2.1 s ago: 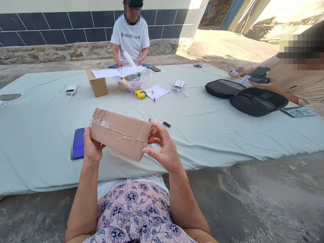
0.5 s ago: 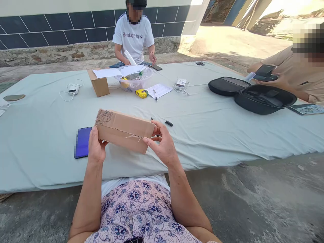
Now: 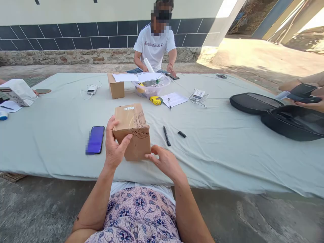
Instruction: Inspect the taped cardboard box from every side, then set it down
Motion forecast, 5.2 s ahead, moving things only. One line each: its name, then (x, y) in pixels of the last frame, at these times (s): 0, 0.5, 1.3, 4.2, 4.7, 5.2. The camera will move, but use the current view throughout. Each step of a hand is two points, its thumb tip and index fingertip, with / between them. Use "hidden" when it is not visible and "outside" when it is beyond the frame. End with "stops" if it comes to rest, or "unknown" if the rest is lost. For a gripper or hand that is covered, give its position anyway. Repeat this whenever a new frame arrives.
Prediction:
taped cardboard box with marker scribbles: (132, 132) (140, 130) (139, 137) (139, 118) stops
left hand: (131, 134)/(120, 121) (138, 139)/(129, 124) (137, 139)/(125, 119) (126, 129)/(111, 113) (99, 143)/(81, 138) (103, 146)/(86, 137)
right hand: (146, 153)/(150, 152) (145, 140)/(157, 125) (143, 135)/(160, 117) unknown

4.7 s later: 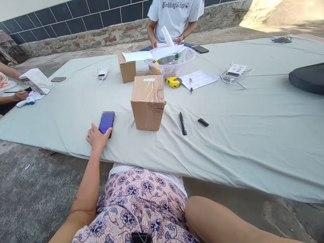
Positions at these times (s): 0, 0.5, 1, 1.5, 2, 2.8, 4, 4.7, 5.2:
smartphone with purple screen: (106, 124) (107, 125) (138, 118) (153, 122) (152, 121) (137, 125) (106, 125) stops
left hand: (109, 129)/(92, 124) (112, 132)/(96, 122) (148, 135)/(120, 118) (157, 151)/(138, 128) (155, 157)/(139, 129) (148, 144)/(124, 127) (120, 116)/(108, 104) (166, 108)/(163, 92) (165, 109)/(164, 92)

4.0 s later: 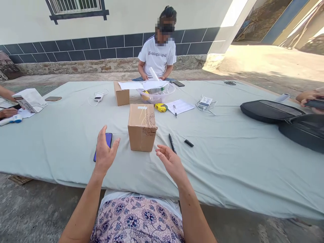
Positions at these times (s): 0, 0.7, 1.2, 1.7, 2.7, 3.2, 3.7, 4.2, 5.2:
taped cardboard box with marker scribbles: (142, 127) (142, 127) (142, 127) (142, 127) (151, 133) (154, 133) (147, 133) (150, 135) (145, 137)
left hand: (118, 138)/(107, 126) (158, 132)/(155, 118) (158, 133)/(156, 119) (157, 133)/(154, 119) (120, 127)/(125, 126) (135, 138)/(122, 125) (128, 139)/(113, 126) (132, 142)/(120, 127) (133, 140)/(113, 126)
right hand: (157, 151)/(156, 147) (166, 153)/(157, 150) unknown

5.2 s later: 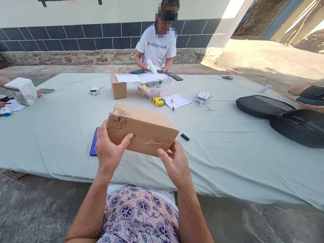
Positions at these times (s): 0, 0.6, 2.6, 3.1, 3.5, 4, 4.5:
taped cardboard box with marker scribbles: (142, 130) (157, 128) (142, 132) (153, 151) (155, 145) (160, 143) (158, 139)
left hand: (129, 133)/(109, 119) (145, 142)/(127, 127) (126, 141)/(113, 117) (127, 140)/(120, 120) (131, 136)/(130, 132) (132, 137)/(131, 127) (142, 144)/(138, 127)
right hand: (159, 147)/(163, 137) (162, 142)/(183, 132) (174, 141)/(170, 142) (175, 163)/(162, 137) (171, 152)/(166, 133) (187, 144)/(164, 140) (184, 139)/(165, 134)

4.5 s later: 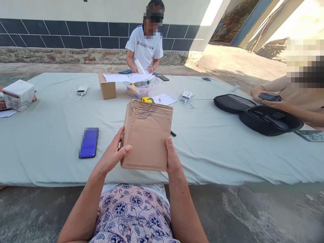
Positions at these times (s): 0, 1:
taped cardboard box with marker scribbles: (147, 136) (136, 127)
left hand: (131, 142)/(127, 126) (114, 134)/(126, 133)
right hand: (170, 135)/(154, 131) (137, 136)/(157, 116)

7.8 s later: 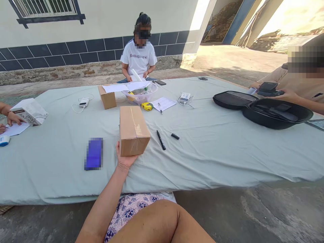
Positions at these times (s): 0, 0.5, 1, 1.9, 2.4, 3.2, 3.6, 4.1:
taped cardboard box with marker scribbles: (134, 131) (137, 138) (141, 147) (139, 146) (143, 136) (148, 145) (146, 139) (142, 136)

